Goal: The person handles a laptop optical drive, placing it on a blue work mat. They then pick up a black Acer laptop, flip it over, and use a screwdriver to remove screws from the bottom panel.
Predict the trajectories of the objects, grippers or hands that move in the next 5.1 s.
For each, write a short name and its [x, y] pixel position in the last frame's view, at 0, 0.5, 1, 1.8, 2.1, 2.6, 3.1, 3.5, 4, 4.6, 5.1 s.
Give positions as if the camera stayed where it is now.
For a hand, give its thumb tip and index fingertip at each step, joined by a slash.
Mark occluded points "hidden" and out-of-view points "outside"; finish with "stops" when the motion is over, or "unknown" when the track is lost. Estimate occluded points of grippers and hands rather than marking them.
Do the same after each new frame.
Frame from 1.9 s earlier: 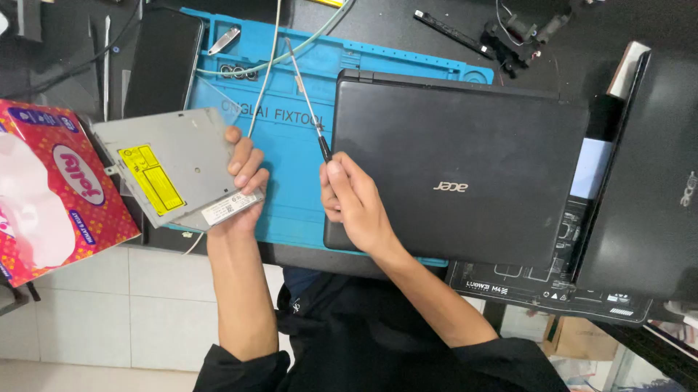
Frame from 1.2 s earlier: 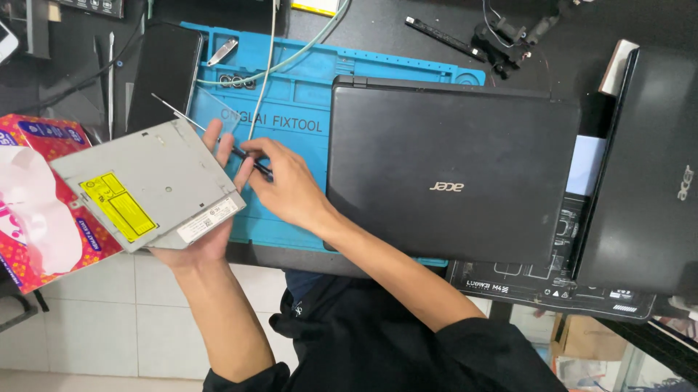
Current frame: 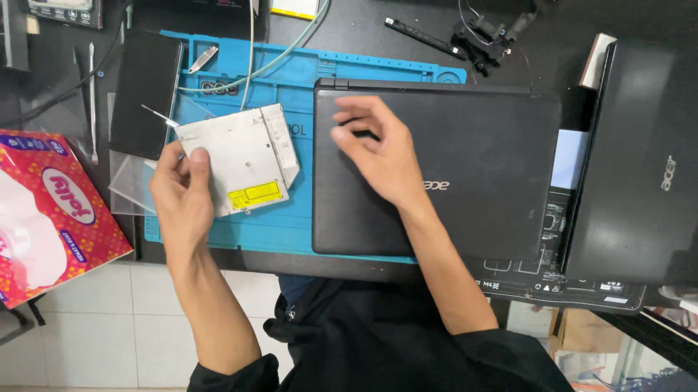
silver optical drive with yellow label: [238, 159] [265, 150] [230, 148] [236, 120] [241, 126] [267, 150] [279, 159] [283, 154] [284, 154] [286, 157] [278, 146]
left hand: [202, 151]/[206, 146] [227, 129]/[235, 127] [178, 137]/[190, 131] [198, 144]/[192, 135] [207, 145]/[174, 124] [222, 132]/[219, 101] [238, 133]/[241, 105] [236, 123]/[241, 96] [243, 124]/[232, 97] [246, 126]/[234, 100] [290, 125]/[221, 93]
right hand: [333, 137]/[337, 103] [392, 131]/[390, 115] stops

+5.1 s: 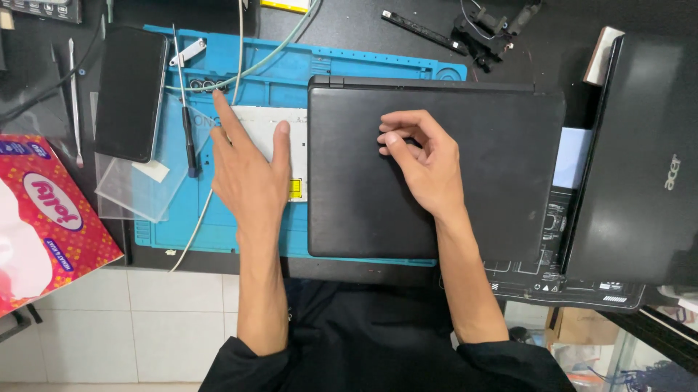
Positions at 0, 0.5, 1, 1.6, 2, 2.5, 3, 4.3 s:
silver optical drive with yellow label: [270, 147] [271, 149] [269, 149] [265, 148] [278, 151] [223, 141] [252, 136] [275, 144]
left hand: [283, 125]/[210, 93] [283, 128]/[221, 95] [284, 129]/[218, 90] [281, 118]/[212, 94] [264, 122]/[219, 99] [180, 138]/[167, 132] [222, 161]/[197, 150] [248, 154]/[230, 137]
right hand: [389, 135]/[385, 119] [390, 137]/[387, 120] [389, 136]/[386, 121] [388, 135]/[385, 118] [390, 134]/[386, 118] [385, 135]/[383, 116] [345, 157]/[341, 136] [350, 155]/[344, 136]

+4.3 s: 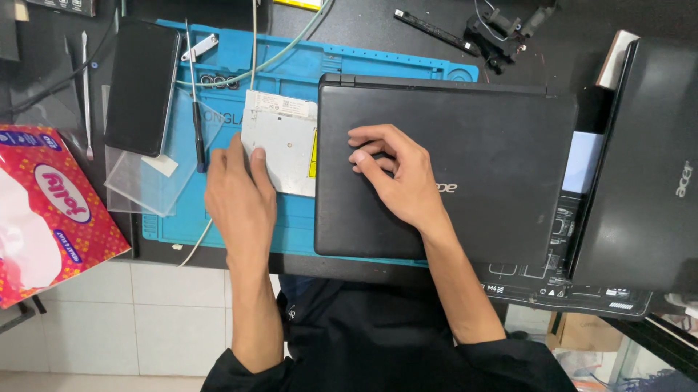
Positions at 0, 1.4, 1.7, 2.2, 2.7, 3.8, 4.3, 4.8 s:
silver optical drive with yellow label: [285, 143] [272, 135] [276, 132] [280, 134] [280, 131] [297, 163] [296, 144] [320, 137]
black Acer laptop: [443, 171] [443, 171] [444, 171] [444, 169] [453, 167] [465, 151] stops
left hand: [257, 152]/[239, 135] [231, 141]/[230, 142] [235, 137]/[233, 137] [242, 138]/[242, 141] [237, 136]/[242, 135] [256, 89]/[272, 91] [266, 63]/[272, 66] [301, 51]/[311, 61]
right hand: [360, 156]/[354, 137] [329, 264]/[316, 232] [323, 260]/[317, 235] [322, 257]/[317, 237] [328, 263]/[319, 235] [371, 289]/[389, 293] [369, 286]/[388, 287] [358, 284]/[374, 282]

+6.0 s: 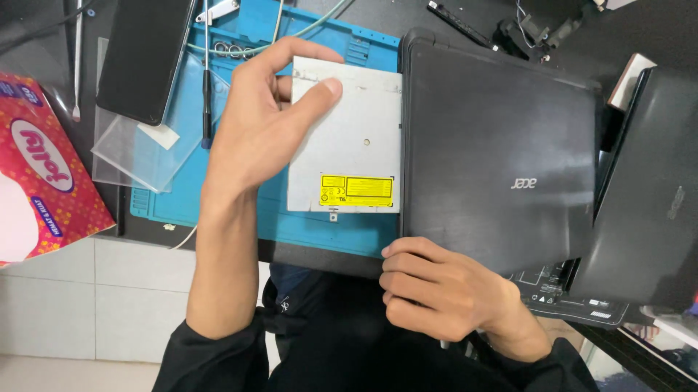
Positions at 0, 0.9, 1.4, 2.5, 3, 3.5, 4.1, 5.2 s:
silver optical drive with yellow label: [352, 137] [327, 141] [317, 112] [291, 158] [259, 144] [262, 140] [306, 149] [327, 144]
left hand: [337, 87]/[337, 65] [290, 89]/[300, 61] [297, 149]/[278, 84] [241, 132]/[276, 121] [243, 139]/[292, 93] [164, 156]/[243, 102] [238, 156]/[242, 142] [287, 172]/[271, 133]

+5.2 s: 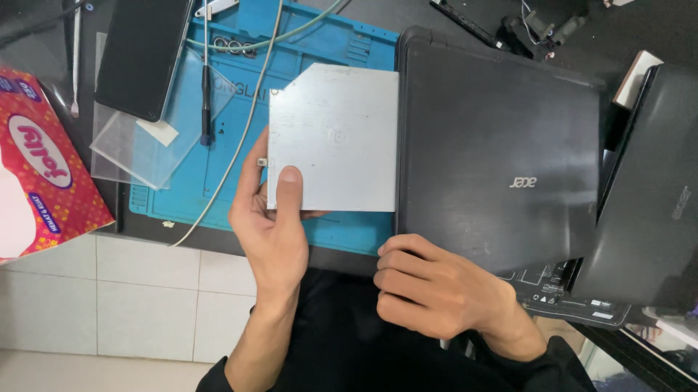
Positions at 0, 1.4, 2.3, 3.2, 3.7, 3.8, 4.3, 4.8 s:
silver optical drive with yellow label: [333, 139] [323, 138] [336, 162] [357, 179] [295, 148] [300, 149] [312, 145] [337, 137]
left hand: [292, 168]/[275, 127] [272, 168]/[250, 136] [288, 165]/[304, 145] [303, 180]/[336, 186] [250, 155]/[261, 153] [256, 158]/[263, 151] [272, 154]/[275, 139] [304, 144]/[302, 127]
right hand: [378, 295]/[398, 296] [379, 295]/[394, 295] [380, 295]/[391, 294] [367, 279]/[361, 274] [368, 282]/[368, 283] stops

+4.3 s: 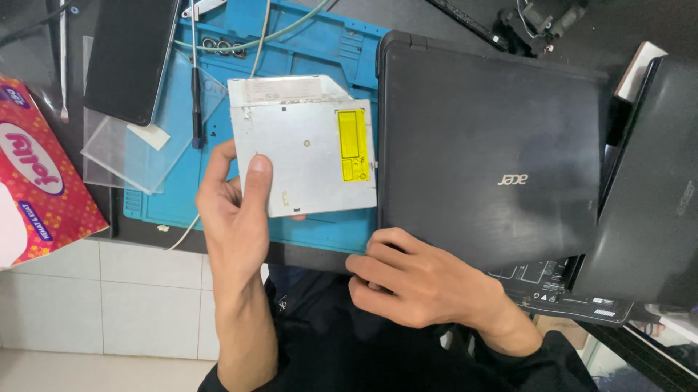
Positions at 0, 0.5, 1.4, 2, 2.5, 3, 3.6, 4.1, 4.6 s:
silver optical drive with yellow label: [303, 146] [328, 138] [333, 129] [313, 161] [338, 137] [337, 140] [278, 114] [255, 142] [313, 142]
left hand: [262, 157]/[265, 141] [293, 146]/[292, 129] [318, 172]/[308, 137] [260, 132]/[282, 124] [319, 120]/[326, 103] [319, 148]/[318, 114] [244, 148]/[243, 137] [204, 114]/[194, 110] [275, 91]/[281, 87]

